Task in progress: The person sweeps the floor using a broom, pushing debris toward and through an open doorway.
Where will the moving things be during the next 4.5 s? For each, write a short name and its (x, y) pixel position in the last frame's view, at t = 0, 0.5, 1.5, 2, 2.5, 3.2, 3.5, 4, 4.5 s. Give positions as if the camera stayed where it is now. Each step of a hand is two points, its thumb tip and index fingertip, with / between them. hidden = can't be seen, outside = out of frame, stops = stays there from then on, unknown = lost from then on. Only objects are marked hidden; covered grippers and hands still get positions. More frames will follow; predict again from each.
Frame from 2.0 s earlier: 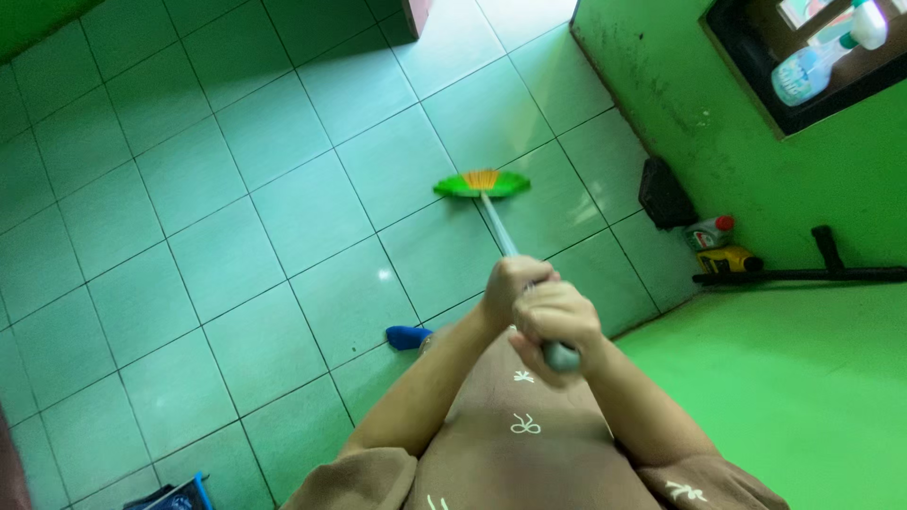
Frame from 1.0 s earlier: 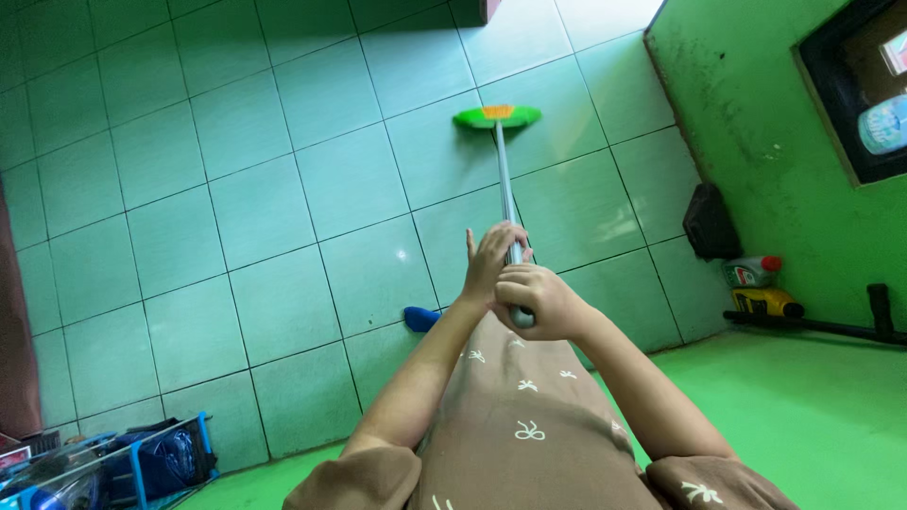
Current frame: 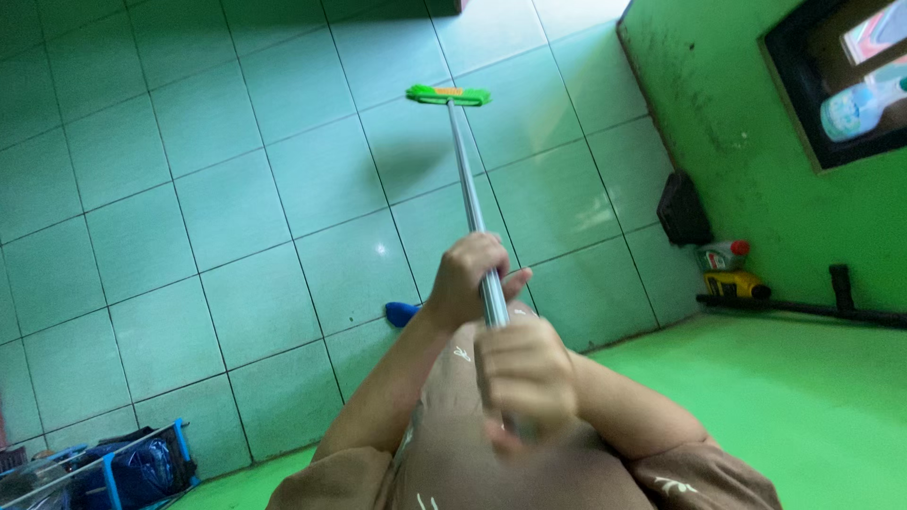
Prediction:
green and orange broom with gray handle: (469, 191) (459, 197) (471, 196) (464, 202) (479, 250) (487, 225) (442, 290) (464, 188) (243, 314)
left hand: (523, 274)/(496, 279) (483, 243)/(471, 247) (512, 273)/(485, 273) (482, 255)/(471, 256) (523, 305)/(500, 311) (568, 276)/(545, 273) (528, 268)/(513, 276) (493, 216)/(480, 230) (381, 279)/(363, 281)
right hand: (496, 412)/(514, 402) (452, 327)/(473, 329) (473, 386)/(494, 394) (443, 333)/(455, 330) (458, 437)/(494, 422) (646, 405)/(636, 403) (593, 278)/(599, 287) (437, 293)/(461, 302) (305, 327)/(337, 360)

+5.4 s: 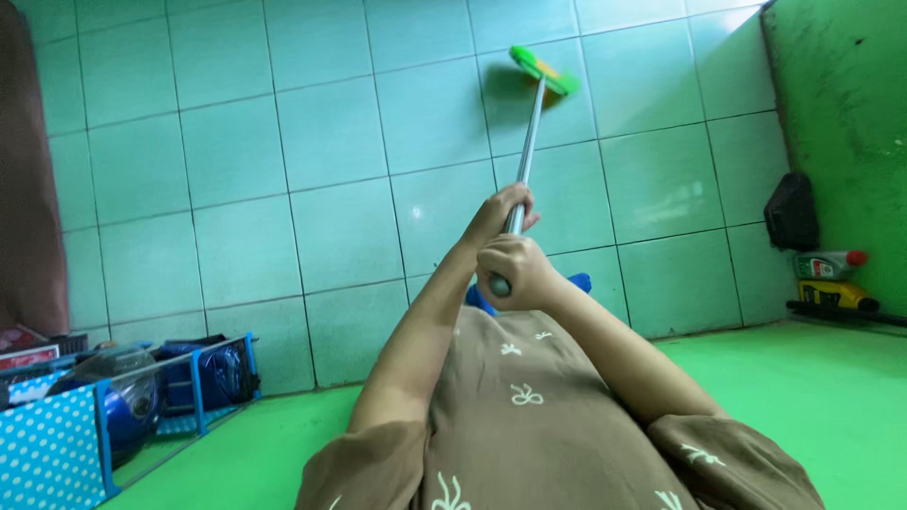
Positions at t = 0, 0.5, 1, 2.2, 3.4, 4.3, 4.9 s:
green and orange broom with gray handle: (527, 153) (516, 245) (546, 163) (737, 93) (870, 94) (882, 117) outside
left hand: (546, 201)/(530, 203) (541, 288)/(530, 291) (554, 254)/(553, 236) (630, 244)/(618, 188) (824, 184)/(800, 187) (819, 207)/(800, 205) (801, 163)/(823, 100)
right hand: (482, 275)/(490, 273) (503, 399)/(527, 387) (529, 277)/(539, 277) (690, 233)/(691, 223) outside (887, 204)/outside (891, 178)/outside

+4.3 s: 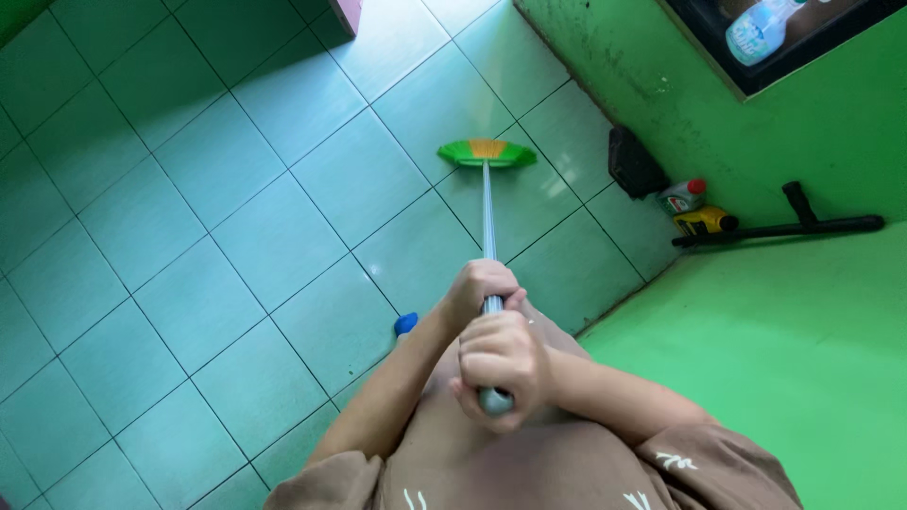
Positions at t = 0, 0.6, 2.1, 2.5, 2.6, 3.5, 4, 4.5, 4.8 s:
green and orange broom with gray handle: (488, 227) (491, 161) (461, 133) (482, 213) (497, 231) (596, 253) (575, 163) (612, 214) (568, 151)
left hand: (518, 290)/(503, 294) (495, 245)/(466, 200) (479, 279)/(469, 236) (517, 275)/(492, 267) (524, 281)/(499, 293) (604, 316)/(581, 311) (543, 237)/(550, 218) (592, 258)/(574, 269) (526, 236)/(535, 200)
right hand: (463, 374)/(495, 379) (486, 315)/(492, 298) (450, 239)/(463, 236) (472, 455)/(476, 409) (463, 463)/(484, 415) (605, 410)/(645, 429) (545, 269)/(559, 278) (537, 320)/(556, 330) (538, 265)/(546, 271)

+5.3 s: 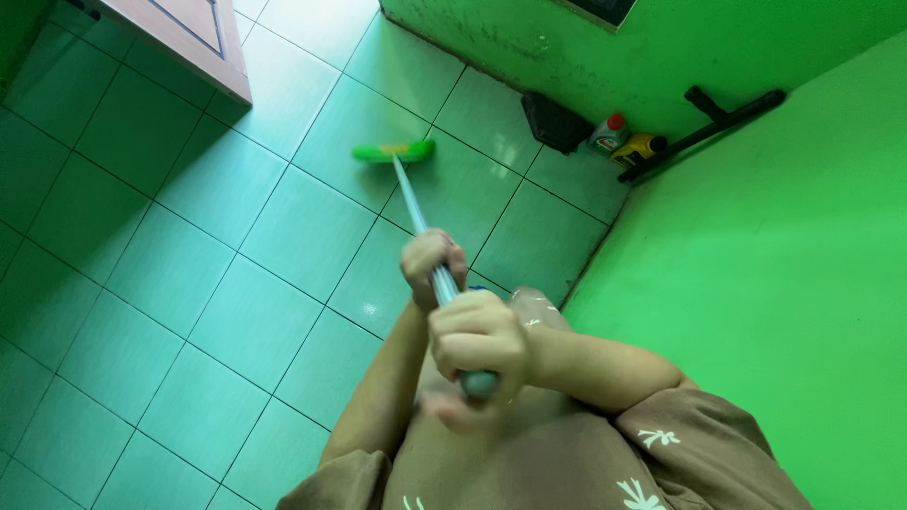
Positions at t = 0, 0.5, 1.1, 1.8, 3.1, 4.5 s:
green and orange broom with gray handle: (415, 213) (386, 147) (409, 187) outside outside outside
left hand: (456, 243)/(449, 257) (434, 208)/(420, 202) (467, 219)/(454, 237) outside/(344, 9) (292, 48)/(282, 51) outside
right hand: (441, 393)/(467, 372) (415, 258)/(423, 259) (424, 289)/(458, 291) outside (202, 27)/(230, 31) outside

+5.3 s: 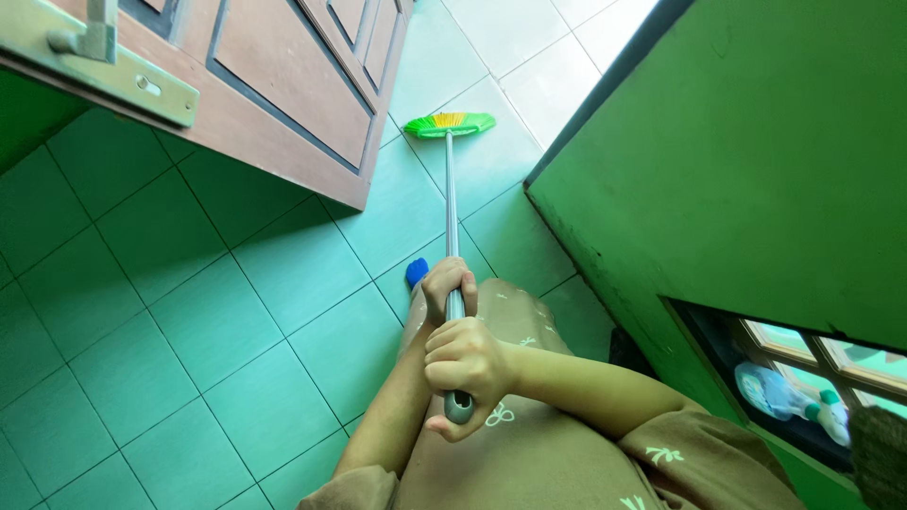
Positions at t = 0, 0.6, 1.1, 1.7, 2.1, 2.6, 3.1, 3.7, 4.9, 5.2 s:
green and orange broom with gray handle: (451, 215) (405, 85) (412, 143) (458, 130) (478, 115) (500, 111) (516, 40) outside outside outside
left hand: (467, 271)/(463, 283) (401, 233)/(378, 206) (428, 193)/(417, 208) (487, 203)/(469, 209) (481, 177)/(471, 169) (500, 182)/(501, 160) (413, 196)/(406, 165) (435, 99)/(435, 73) outside outside
right hand: (431, 419)/(457, 383) (370, 198)/(386, 192) (330, 274)/(359, 273) (405, 284)/(440, 301) (419, 215)/(428, 219) (473, 185)/(482, 197) (518, 100)/(519, 121) outside outside outside

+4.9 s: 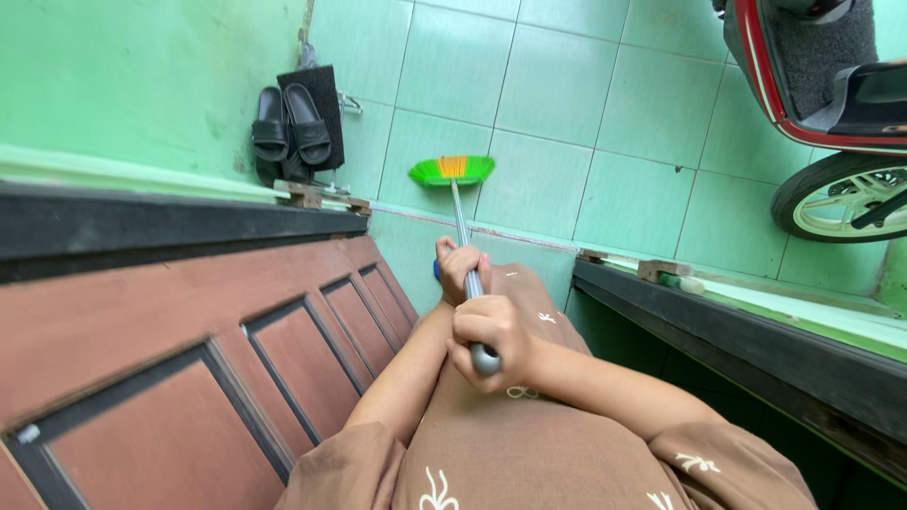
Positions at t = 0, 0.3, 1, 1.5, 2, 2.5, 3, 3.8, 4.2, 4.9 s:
green and orange broom with gray handle: (462, 227) (433, 135) (478, 123) (480, 53) outside outside outside outside outside outside
left hand: (486, 254)/(478, 271) (448, 202)/(440, 178) (505, 169)/(486, 180) (495, 107)/(480, 118) (505, 20)/outside outside outside outside outside outside
right hand: (456, 347)/(477, 352) (410, 224)/(419, 224) (456, 198)/(474, 204) (460, 113)/(466, 127) outside outside outside outside outside outside

